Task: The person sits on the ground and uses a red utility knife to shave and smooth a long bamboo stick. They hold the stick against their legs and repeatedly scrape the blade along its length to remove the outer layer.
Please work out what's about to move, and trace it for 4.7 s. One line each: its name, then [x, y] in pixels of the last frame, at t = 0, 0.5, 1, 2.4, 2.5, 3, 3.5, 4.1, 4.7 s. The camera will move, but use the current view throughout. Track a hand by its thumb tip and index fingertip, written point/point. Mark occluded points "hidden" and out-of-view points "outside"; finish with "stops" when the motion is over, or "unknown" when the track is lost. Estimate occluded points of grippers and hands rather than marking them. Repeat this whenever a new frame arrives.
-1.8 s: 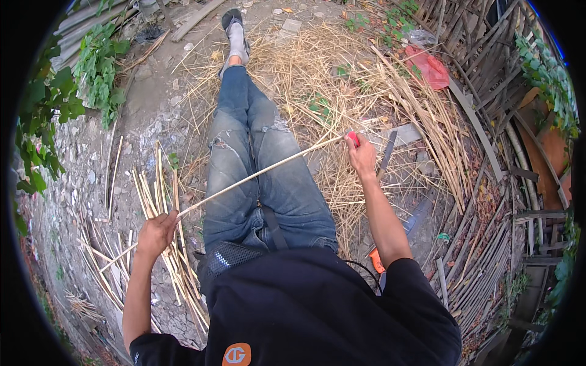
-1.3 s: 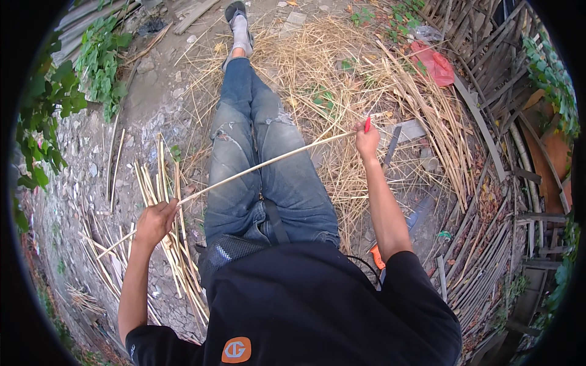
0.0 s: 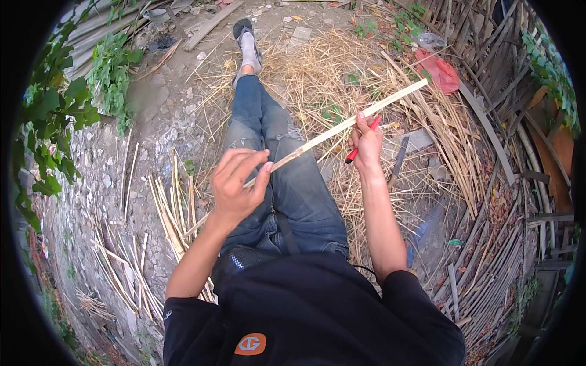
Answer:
long bamboo stick: [298, 152] [275, 177] [280, 181] [274, 193] [271, 196] [245, 216] [272, 195] [263, 201] [234, 227]
red utility knife: [363, 139] [324, 143] [309, 174] [324, 168] [324, 172] [411, 159] [318, 179] [310, 184] [359, 158]
left hand: [271, 166]/[266, 147] [273, 182]/[274, 175] [288, 177]/[282, 183] [276, 196]/[273, 198] [274, 199]/[273, 198] [240, 222]/[241, 221] [289, 187]/[286, 190] [279, 195]/[277, 196] [224, 239]/[224, 232]
right hand: [361, 113]/[358, 123] [318, 141]/[321, 147] [302, 173]/[314, 179] [319, 168]/[326, 172] [319, 171]/[328, 176] [408, 154]/[405, 162] [313, 179]/[323, 189] [304, 184]/[315, 191] [356, 152]/[359, 167]

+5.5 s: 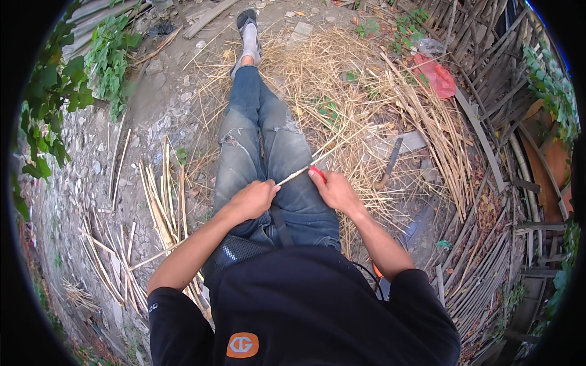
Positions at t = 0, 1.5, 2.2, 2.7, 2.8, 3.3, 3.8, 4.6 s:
long bamboo stick: [261, 194] [224, 201] [225, 199] [203, 210] [210, 207] [251, 182] [253, 183] [257, 185]
red utility knife: [318, 173] [323, 172] [324, 157] [406, 167] [399, 157] [309, 163] [298, 167] [319, 168]
left hand: [278, 186]/[269, 192] [220, 208]/[213, 207] [222, 206]/[212, 205] [174, 234]/[168, 235] [191, 225]/[186, 225] [263, 177]/[255, 183] [273, 173]/[263, 179] [267, 181]/[258, 188]
right hand: [313, 172]/[323, 184] [318, 172]/[327, 182] [318, 153]/[327, 167] [403, 158]/[402, 170] [399, 150]/[392, 163] [306, 161]/[314, 174] [298, 162]/[308, 176] [314, 166]/[321, 179]

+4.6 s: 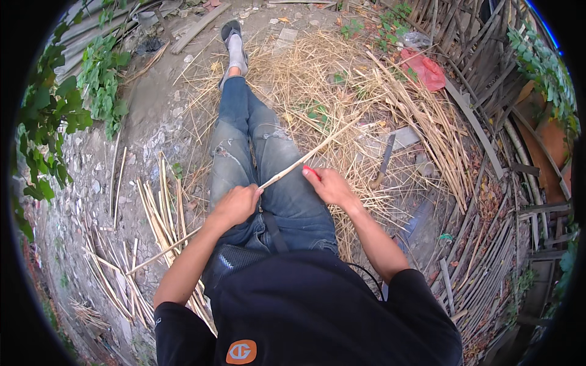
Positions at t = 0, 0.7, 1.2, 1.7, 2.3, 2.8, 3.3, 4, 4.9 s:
long bamboo stick: [251, 194] [246, 204] [212, 229] [214, 207] [222, 204] [220, 204] [225, 204] [225, 205] [227, 201]
red utility knife: [311, 172] [291, 183] [306, 163] [384, 158] [370, 151] [342, 219] [337, 144] [322, 149] [304, 158]
left hand: [260, 190]/[253, 197] [261, 196]/[251, 201] [193, 248]/[186, 251] [201, 220]/[196, 226] [214, 212]/[208, 220] [214, 210]/[208, 218] [224, 210]/[215, 210] [223, 210]/[213, 212] [235, 201]/[224, 202]
right hand: [306, 171]/[315, 183] [285, 182]/[298, 192] [302, 160]/[309, 171] [378, 139]/[374, 153] [362, 150]/[367, 155] [344, 225]/[352, 220] [334, 141]/[338, 147] [321, 143]/[323, 154] [303, 155]/[304, 165]

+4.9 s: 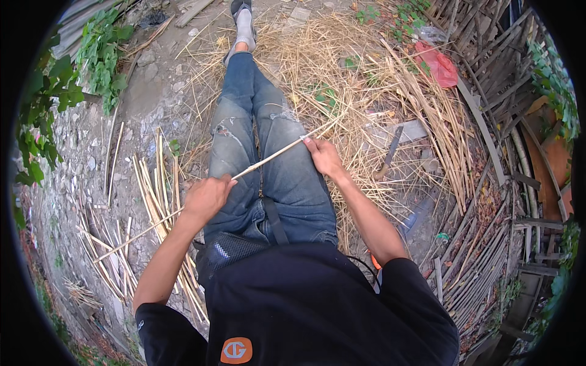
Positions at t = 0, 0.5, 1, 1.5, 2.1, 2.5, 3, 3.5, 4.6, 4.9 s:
long bamboo stick: [225, 183] [243, 171] [254, 166] [236, 171] [230, 180] [229, 180] [230, 177] [244, 170] [246, 168] [233, 179]
red utility knife: [309, 142] [303, 146] [322, 157] [307, 154] [350, 126] [350, 124] [334, 135] [325, 142] [369, 152] [356, 127]
left hand: [233, 184]/[222, 184] [273, 157]/[261, 163] [275, 154]/[265, 159] [269, 151]/[262, 148] [227, 183]/[222, 181] [225, 186]/[219, 182] [233, 177]/[227, 177] [268, 161]/[261, 164] [257, 166]/[250, 168] [237, 179]/[230, 183]
right hand: [307, 139]/[308, 148] [299, 144]/[300, 151] [318, 134]/[315, 151] [291, 165]/[296, 164] [351, 121]/[352, 130] [350, 119]/[351, 128] [333, 130]/[332, 139] [324, 138]/[324, 152] [365, 149]/[369, 154] [357, 122]/[358, 134]

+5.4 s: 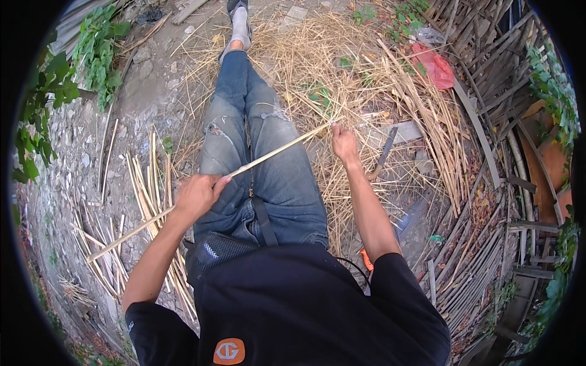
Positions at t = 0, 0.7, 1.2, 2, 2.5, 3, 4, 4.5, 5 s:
long bamboo stick: [223, 179] [245, 168] [246, 171] [253, 168] [237, 174] [224, 181] [248, 177] [253, 174] [257, 162]
red utility knife: [335, 128] [299, 146] [300, 146] [304, 142] [353, 131] [340, 133] [297, 153] [309, 164] [315, 144]
left hand: [228, 179]/[219, 184] [269, 157]/[258, 165] [273, 156]/[262, 165] [275, 158]/[263, 164] [245, 172]/[234, 183] [229, 179]/[216, 188] [270, 162]/[256, 175] [273, 160]/[259, 175] [275, 158]/[260, 161]
right hand: [335, 123]/[335, 134] [298, 142]/[300, 154] [299, 142]/[293, 157] [294, 151]/[299, 152] [345, 127]/[351, 129] [339, 131]/[343, 139] [292, 148]/[299, 162] [299, 144]/[308, 162] [296, 144]/[301, 152]

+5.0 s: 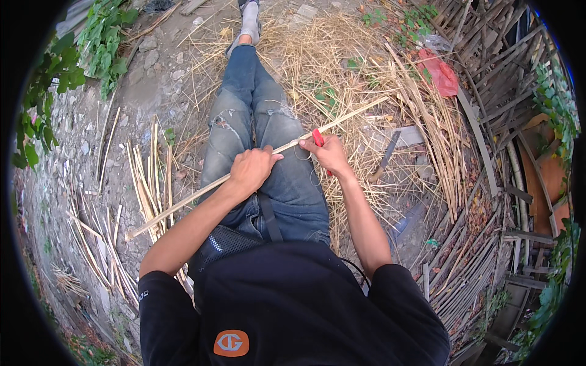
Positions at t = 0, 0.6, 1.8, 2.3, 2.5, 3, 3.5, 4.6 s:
long bamboo stick: [262, 158] [245, 161] [228, 180] [237, 176] [244, 174] [250, 170] [253, 170] [271, 161]
red utility knife: [320, 144] [357, 134] [332, 130] [323, 140] [315, 143] [304, 148] [314, 164] [325, 148]
left hand: [280, 156]/[264, 157] [267, 148]/[253, 160] [244, 175]/[232, 178] [259, 167]/[247, 170] [266, 166]/[254, 170] [281, 158]/[267, 166] [282, 158]/[268, 166] [286, 159]/[279, 147]
right hand: [302, 143]/[306, 150] [335, 125]/[334, 133] [331, 124]/[334, 143] [322, 135]/[323, 154] [316, 137]/[314, 151] [303, 144]/[302, 161] [305, 143]/[315, 163] [308, 138]/[308, 145]

